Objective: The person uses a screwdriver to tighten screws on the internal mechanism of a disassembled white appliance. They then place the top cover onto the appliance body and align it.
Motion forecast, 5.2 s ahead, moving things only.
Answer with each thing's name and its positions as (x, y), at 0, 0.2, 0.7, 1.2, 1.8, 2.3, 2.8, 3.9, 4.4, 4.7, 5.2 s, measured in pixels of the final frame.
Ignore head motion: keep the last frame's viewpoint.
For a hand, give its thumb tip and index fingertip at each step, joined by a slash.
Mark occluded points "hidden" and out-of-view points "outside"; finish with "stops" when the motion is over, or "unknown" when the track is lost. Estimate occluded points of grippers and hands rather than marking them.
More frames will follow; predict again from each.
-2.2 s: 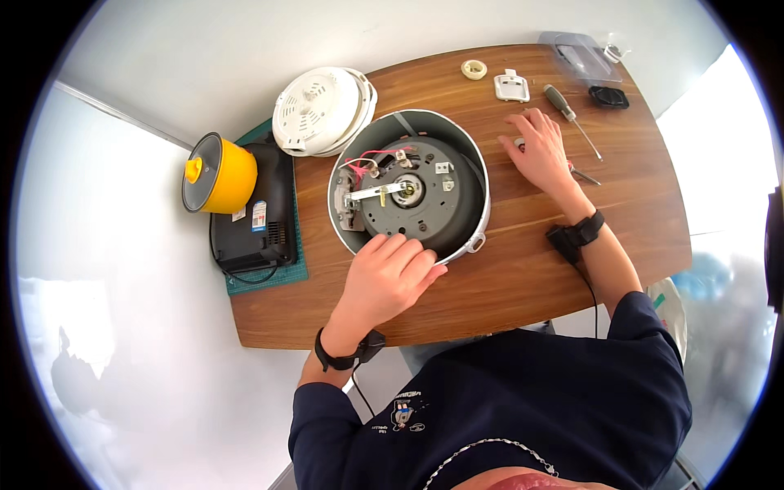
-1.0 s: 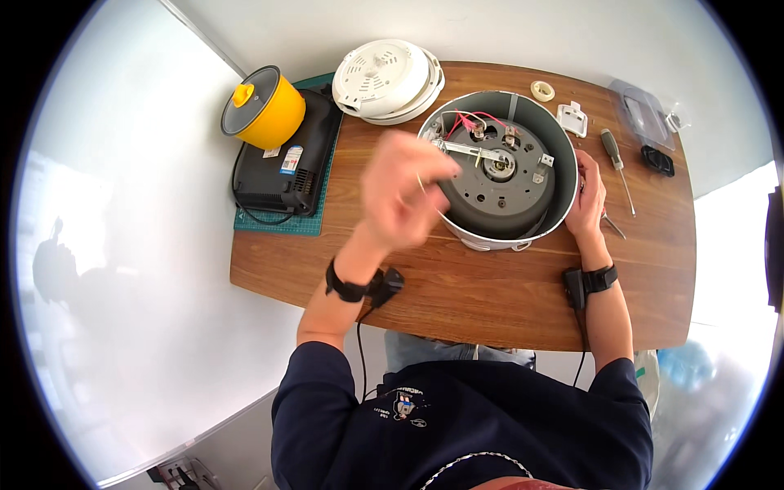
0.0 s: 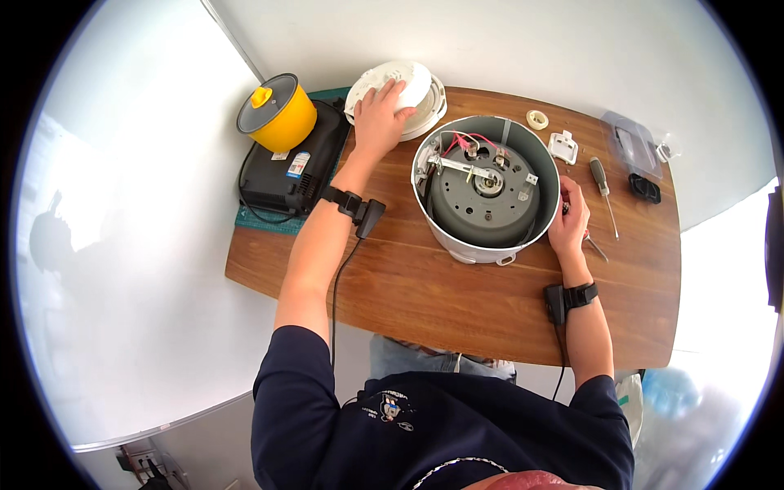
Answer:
white round vented base cover: (390, 88) (387, 86) (381, 74) (465, 106) (504, 150) (563, 116) (559, 109) (522, 158) (480, 182) (478, 169) (487, 166)
white rice cooker body: (485, 189) (485, 189) (485, 189) (485, 189) (485, 189) (485, 189) (481, 193) (464, 211) (472, 238) (475, 236) (466, 235)
left hand: (411, 109)/(400, 85) (406, 105)/(395, 81) (395, 89)/(384, 67) (466, 177)/(465, 138) (499, 226)/(513, 194) (390, 100)/(426, 92) (410, 145)/(444, 134) (418, 158)/(441, 131) (416, 153)/(443, 132) (411, 149)/(440, 135) (391, 153)/(425, 124)
right hand: (557, 191)/(556, 179) (556, 190)/(556, 178) (551, 191)/(551, 178) (554, 188)/(555, 177) (599, 124)/(568, 99) (612, 145)/(593, 116) (612, 150)/(587, 112) (589, 143)/(555, 122) (505, 109)/(474, 110) (493, 106)/(474, 98) (493, 104)/(484, 98)

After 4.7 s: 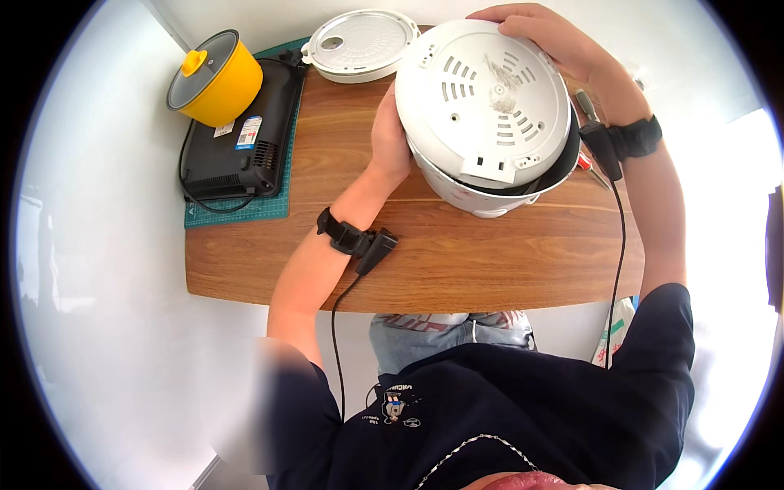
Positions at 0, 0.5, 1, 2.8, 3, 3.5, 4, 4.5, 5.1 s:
white round vented base cover: (485, 100) (487, 100) (495, 113) (471, 111) (473, 107) (479, 109) (478, 109) (477, 112) (480, 106)
white rice cooker body: (488, 178) (488, 174) (487, 189) (461, 190) (461, 190) (461, 190) (467, 192) (464, 192) (461, 186)
left hand: (397, 86)/(427, 70) (381, 86)/(412, 56) (399, 90)/(418, 59) (383, 82)/(396, 48) (367, 89)/(388, 47) (365, 91)/(388, 46) (374, 95)/(398, 47) (380, 86)/(402, 46) (399, 67)/(411, 44)
right hand: (500, 31)/(469, 27) (491, 33)/(474, 30) (499, 41)/(483, 35) (570, 84)/(524, 60) (574, 109)/(547, 75) (575, 139)/(557, 87) (563, 137)/(555, 84) (564, 138)/(560, 84) (553, 120)/(548, 79)

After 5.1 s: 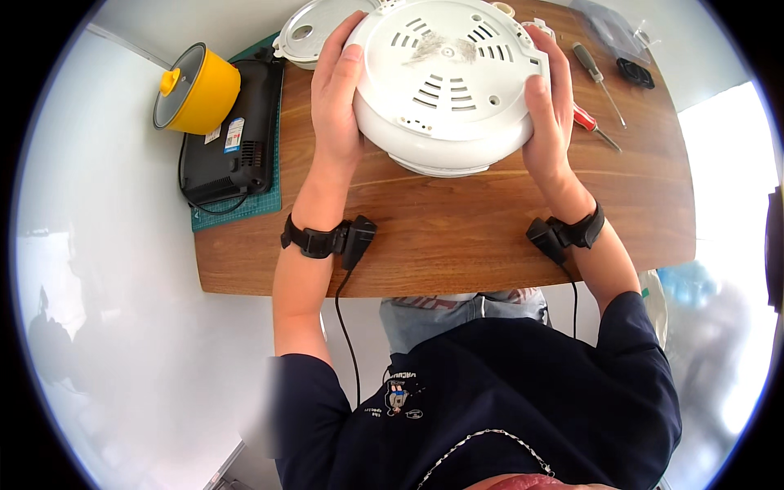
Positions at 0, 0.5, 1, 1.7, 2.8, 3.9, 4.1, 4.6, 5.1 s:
left hand: (348, 48)/(366, 19) (347, 47)/(365, 14) (355, 46)/(370, 17) (362, 40)/(375, 14) (365, 35)/(372, 11) (380, 40)/(375, 8) (382, 42)/(376, 9) (376, 45)/(375, 8) (370, 53)/(376, 11)

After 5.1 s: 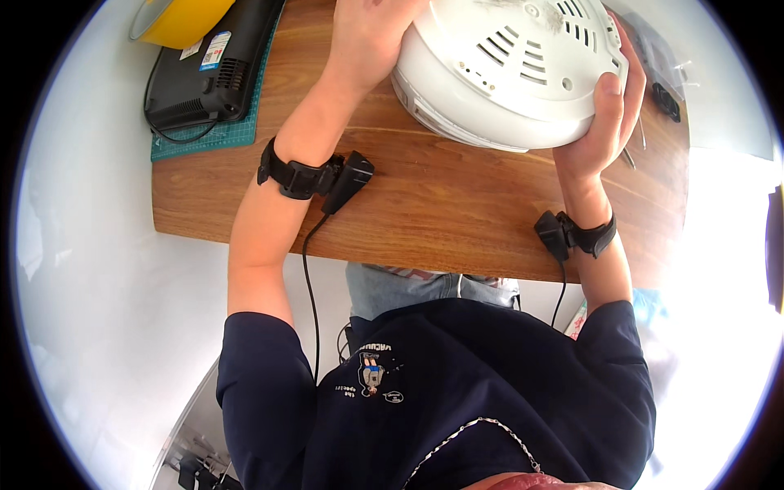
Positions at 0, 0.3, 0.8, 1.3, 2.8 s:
white round vented base cover: (512, 44) (512, 45) (512, 47) (504, 49) (498, 124)
white rice cooker body: (473, 122) (474, 124) (478, 131) (476, 140) (527, 20)
left hand: outside outside outside outside (402, 125)/(371, 71)
right hand: (616, 73)/(611, 26) (612, 74)/(609, 28) (617, 75)/(607, 30) (614, 51)/(592, 23) (555, 170)/(609, 141)

